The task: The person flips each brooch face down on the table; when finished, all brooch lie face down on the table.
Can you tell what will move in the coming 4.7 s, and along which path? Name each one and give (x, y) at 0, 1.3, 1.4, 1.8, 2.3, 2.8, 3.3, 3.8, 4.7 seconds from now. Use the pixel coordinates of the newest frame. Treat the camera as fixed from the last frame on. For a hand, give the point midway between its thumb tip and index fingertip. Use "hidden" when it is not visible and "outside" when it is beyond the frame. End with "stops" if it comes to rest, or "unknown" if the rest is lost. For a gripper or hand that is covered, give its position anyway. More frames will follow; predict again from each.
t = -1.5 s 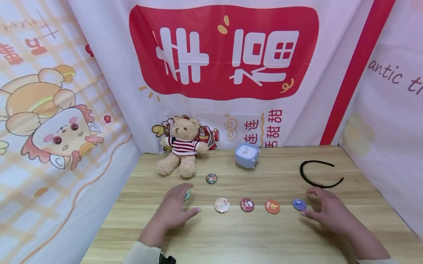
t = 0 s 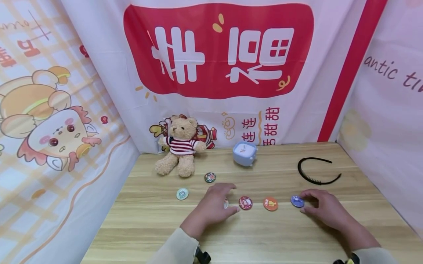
left hand: (234, 196) (271, 199) (273, 198) (279, 200) (288, 203) (291, 204) (292, 205) (292, 204) (292, 195)

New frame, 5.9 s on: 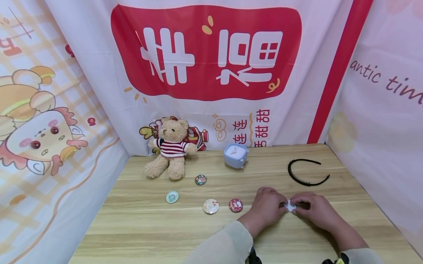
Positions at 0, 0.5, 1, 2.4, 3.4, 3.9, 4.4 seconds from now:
orange round brooch: hidden hidden (261, 206) (267, 206) (267, 202) stops
left hand: (284, 205) (280, 203) (259, 205) (259, 208) (261, 199) (263, 203) (264, 204)
right hand: (286, 206) (287, 206) (287, 206) (266, 208) (268, 199) (267, 204) (269, 205)

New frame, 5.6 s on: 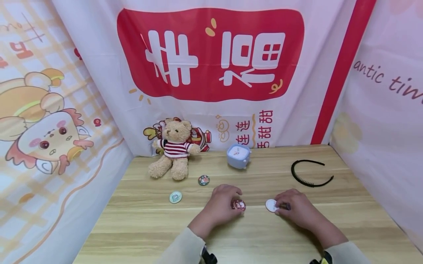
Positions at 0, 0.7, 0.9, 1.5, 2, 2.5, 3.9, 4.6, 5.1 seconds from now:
red round brooch: (239, 205) (240, 205) (245, 206) (247, 206) (248, 206) (247, 202) (249, 205) stops
left hand: (240, 202) (236, 208) (240, 208) (243, 208) (243, 208) (242, 199) (243, 206) (243, 205) (233, 207)
right hand: (271, 209) (271, 209) (271, 209) (254, 208) (247, 209) (248, 202) (248, 206) stops

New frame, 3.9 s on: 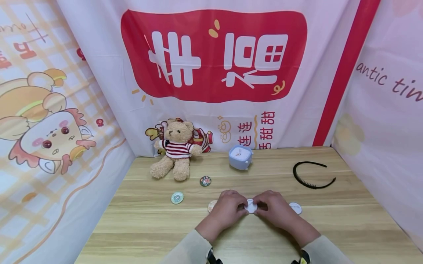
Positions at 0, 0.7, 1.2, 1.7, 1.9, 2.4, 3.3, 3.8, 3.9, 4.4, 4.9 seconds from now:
cream round brooch: (212, 207) (212, 207) (214, 207) (215, 207) (216, 208) (223, 208) (226, 209) stops
left hand: (245, 208) (245, 206) (234, 208) (211, 212) (210, 212) (217, 212) (221, 210) (221, 207) (221, 204) (221, 205) (221, 208)
right hand: (250, 207) (250, 208) (250, 209) (250, 209) (250, 209) (250, 209) (228, 211) (226, 209) (226, 205) (228, 202) (227, 207)

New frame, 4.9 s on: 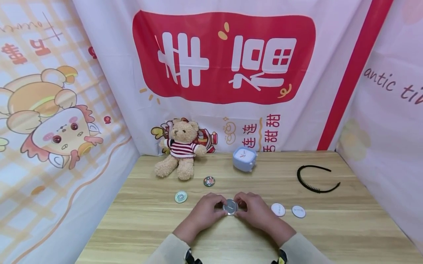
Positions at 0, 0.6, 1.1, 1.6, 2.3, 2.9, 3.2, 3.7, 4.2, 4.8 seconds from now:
dark green patterned brooch: (209, 181) (209, 181) (209, 181) (209, 181) (213, 184) (217, 197) (216, 206) (213, 209) stops
left hand: (225, 208) (225, 211) (225, 211) (211, 184) (210, 182) (214, 196) (214, 206) (210, 212) stops
right hand: (231, 208) (231, 211) (231, 212) (231, 212) (232, 211) (231, 212) (231, 212) (231, 212) (216, 211) (211, 214)

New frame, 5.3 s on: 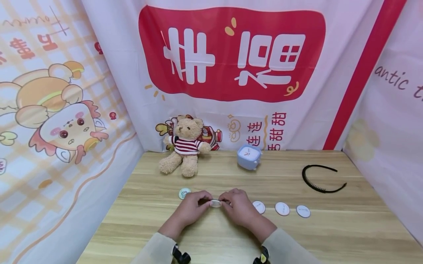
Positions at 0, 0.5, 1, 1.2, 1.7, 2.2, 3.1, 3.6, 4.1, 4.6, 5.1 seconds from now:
mint green round brooch: (184, 194) (184, 194) (184, 194) (184, 194) (184, 194) (185, 194) (193, 204) (195, 207) stops
left hand: (210, 201) (210, 205) (211, 208) (211, 209) (204, 205) (182, 194) (190, 205) (191, 209) stops
right hand: (216, 202) (216, 206) (216, 209) (216, 210) (216, 210) (216, 210) (216, 210) (216, 209) (204, 208) (195, 211) (194, 211)

